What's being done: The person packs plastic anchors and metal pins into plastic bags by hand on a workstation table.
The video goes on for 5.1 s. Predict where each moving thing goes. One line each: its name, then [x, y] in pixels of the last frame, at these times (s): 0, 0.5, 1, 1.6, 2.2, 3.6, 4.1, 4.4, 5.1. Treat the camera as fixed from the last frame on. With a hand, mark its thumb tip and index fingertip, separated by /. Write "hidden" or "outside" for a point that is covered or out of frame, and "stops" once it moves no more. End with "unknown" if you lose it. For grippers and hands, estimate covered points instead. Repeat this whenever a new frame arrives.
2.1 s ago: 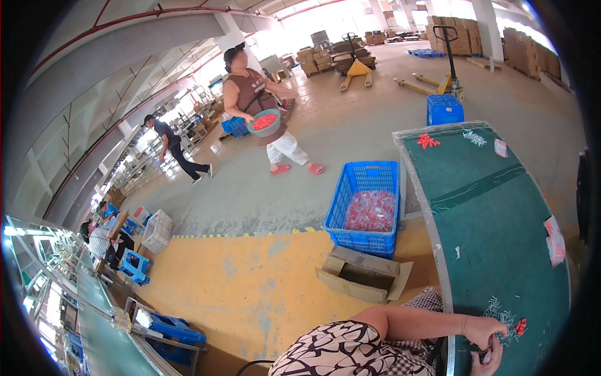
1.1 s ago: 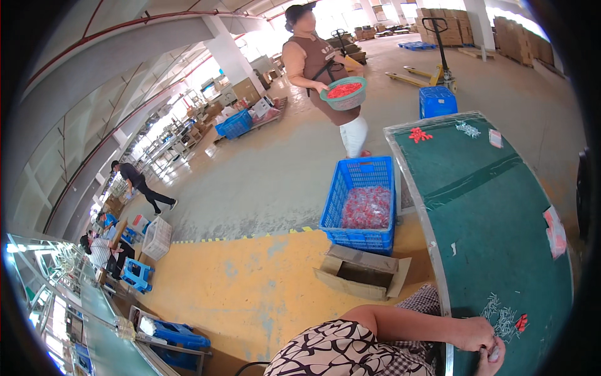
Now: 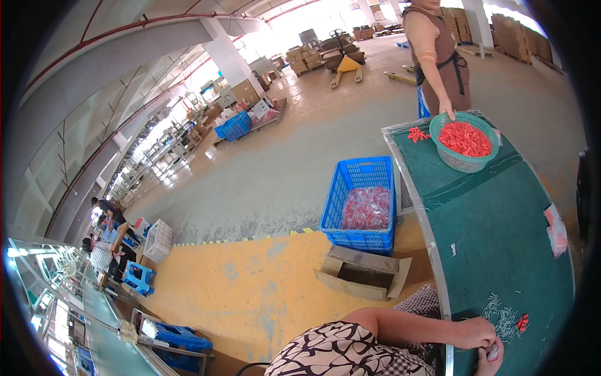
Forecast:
small bunch of red plastic anchors: hidden hidden hidden hidden [525, 321] [525, 321] [525, 321] [520, 324] [507, 333]
left hand: [484, 347]/[483, 346] [484, 346]/[488, 342] [488, 345]/[486, 343] [481, 354]/[487, 353] [485, 329]/[492, 327] [487, 339]/[494, 337] [513, 316]/[518, 314] [517, 318]/[522, 316] [507, 331]/[509, 327]

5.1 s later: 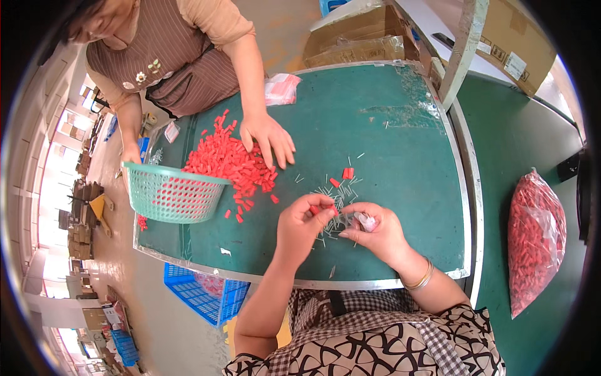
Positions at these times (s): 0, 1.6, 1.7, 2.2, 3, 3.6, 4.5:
small clear plastic bag: [348, 221] [353, 216] [352, 217] [344, 227] [342, 226] [330, 223] [211, 303]
small bunch of red plastic anchors: [333, 211] hidden hidden [346, 230] [343, 230] [333, 235] [215, 305]
left hand: [330, 211]/[330, 204] [340, 227]/[345, 214] [344, 229]/[346, 217] [332, 232]/[333, 224] [333, 227]/[331, 223] [311, 218]/[316, 219] [202, 306]/[203, 302]
right hand: [341, 236]/[345, 215] [343, 231]/[346, 209] [345, 228]/[347, 207] [350, 219]/[347, 221] [350, 222]/[351, 222] [345, 230]/[341, 234] [352, 226]/[344, 224]

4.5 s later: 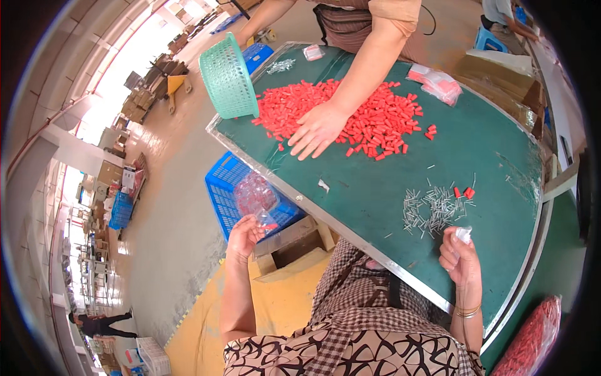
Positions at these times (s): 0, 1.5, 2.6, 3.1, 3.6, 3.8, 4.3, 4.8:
bunch of folded small plastic bags: [463, 235] [468, 236] [473, 231] [477, 225] [453, 239] [443, 244] [468, 236] [469, 237]
small clear plastic bag: hidden hidden [452, 236] [435, 225] [460, 237] [455, 234] [445, 234] [445, 232]
left hand: [255, 219]/[258, 217] [274, 219]/[277, 217] [445, 235]/[445, 233] [431, 227]/[431, 228] [457, 241]/[456, 240] [451, 233]/[449, 232] [442, 238]/[441, 235] [436, 219]/[437, 219]
right hand: [455, 236]/[448, 230] [463, 230]/[456, 226] [471, 223]/[465, 218] [474, 219]/[473, 202] [433, 239]/[428, 242] [434, 238]/[431, 238] [454, 229]/[453, 225] [454, 230]/[454, 228]

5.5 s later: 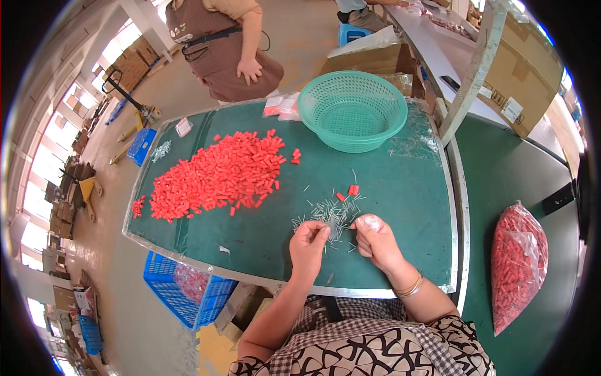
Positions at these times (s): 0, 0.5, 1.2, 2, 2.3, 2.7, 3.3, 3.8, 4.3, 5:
bunch of folded small plastic bags: [372, 224] [365, 228] [356, 230] [364, 231] [358, 239] [364, 235] [365, 232] [364, 235] [362, 240] [363, 242]
left hand: [327, 230]/[326, 228] [331, 233]/[331, 230] [328, 235]/[327, 233] [341, 232]/[340, 228] [341, 232]/[340, 231] [342, 234]/[342, 234] [335, 234]/[336, 230] [331, 234]/[325, 228] [338, 242]/[334, 237] [337, 238]/[335, 239]
right hand: [357, 228]/[352, 224] [346, 233]/[346, 230] [339, 242]/[337, 223] [348, 237]/[348, 234] [340, 248]/[343, 231] [347, 238]/[345, 238] [349, 230]/[348, 237] [342, 244]/[345, 244] [344, 240]/[347, 241] [347, 239]/[353, 242]

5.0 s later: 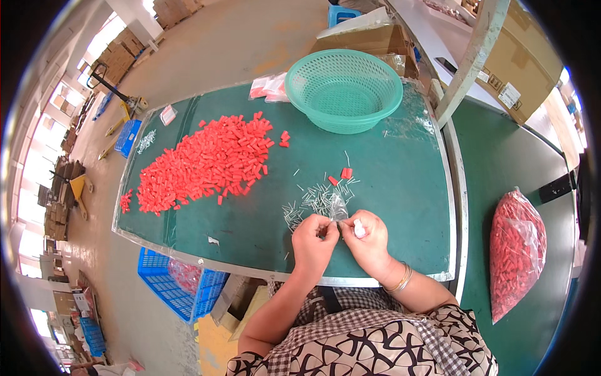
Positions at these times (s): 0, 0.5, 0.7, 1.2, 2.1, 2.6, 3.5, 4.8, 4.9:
bunch of folded small plastic bags: [359, 228] [370, 226] [368, 223] [349, 236] [356, 226] [356, 226] [360, 225] [377, 245] [391, 241]
small clear plastic bag: [338, 209] [348, 200] [345, 201] [342, 209] [339, 224] [340, 222] [342, 221] [359, 240] [373, 235]
left hand: [332, 224]/[330, 226] [334, 220]/[331, 218] [336, 216]/[333, 215] [332, 227]/[329, 196] [321, 184]/[323, 178] [336, 176]/[342, 167] [355, 177]/[356, 174] [363, 157]/[363, 149] [358, 155]/[361, 147]
right hand: [342, 226]/[349, 229] [349, 220]/[354, 225] [346, 220]/[353, 224] [332, 247]/[328, 216] [334, 241]/[334, 216] [335, 239]/[336, 215] [335, 239]/[336, 212] [351, 256]/[354, 228] [361, 254]/[367, 226]

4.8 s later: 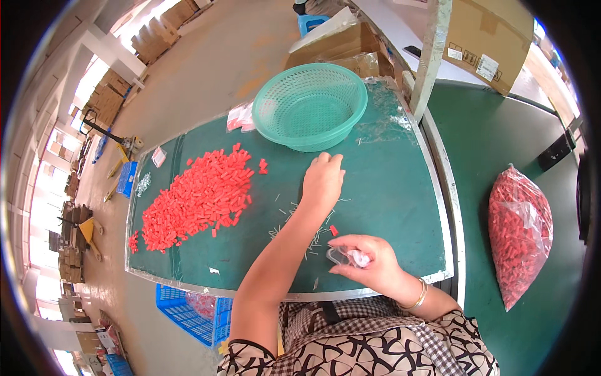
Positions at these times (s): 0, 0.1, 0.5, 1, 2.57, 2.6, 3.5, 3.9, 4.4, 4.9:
bunch of folded small plastic bags: [359, 258] [373, 251] [374, 232] [361, 226] [346, 230] [346, 230] [345, 232] [350, 230] stops
small clear plastic bag: [339, 256] [354, 249] [357, 230] [342, 226] [331, 231] [331, 231] [331, 231] [327, 241] [328, 238] [323, 237]
left hand: [341, 170]/[339, 161] [338, 167]/[339, 159] [340, 216]/[339, 211] [292, 234]/[282, 222] [297, 238]/[295, 236] [298, 237]/[296, 236] [326, 243]/[321, 232] [315, 241]/[314, 237] [321, 239]/[319, 235] [313, 241]/[311, 239]
right hand: [334, 271]/[332, 245] [345, 268]/[346, 240] [349, 245]/[353, 220] [338, 239]/[342, 216] [327, 244]/[327, 224] [327, 244]/[327, 224] [326, 245]/[328, 221] [331, 237]/[330, 230] [330, 236]/[332, 234] [333, 235]/[333, 237]

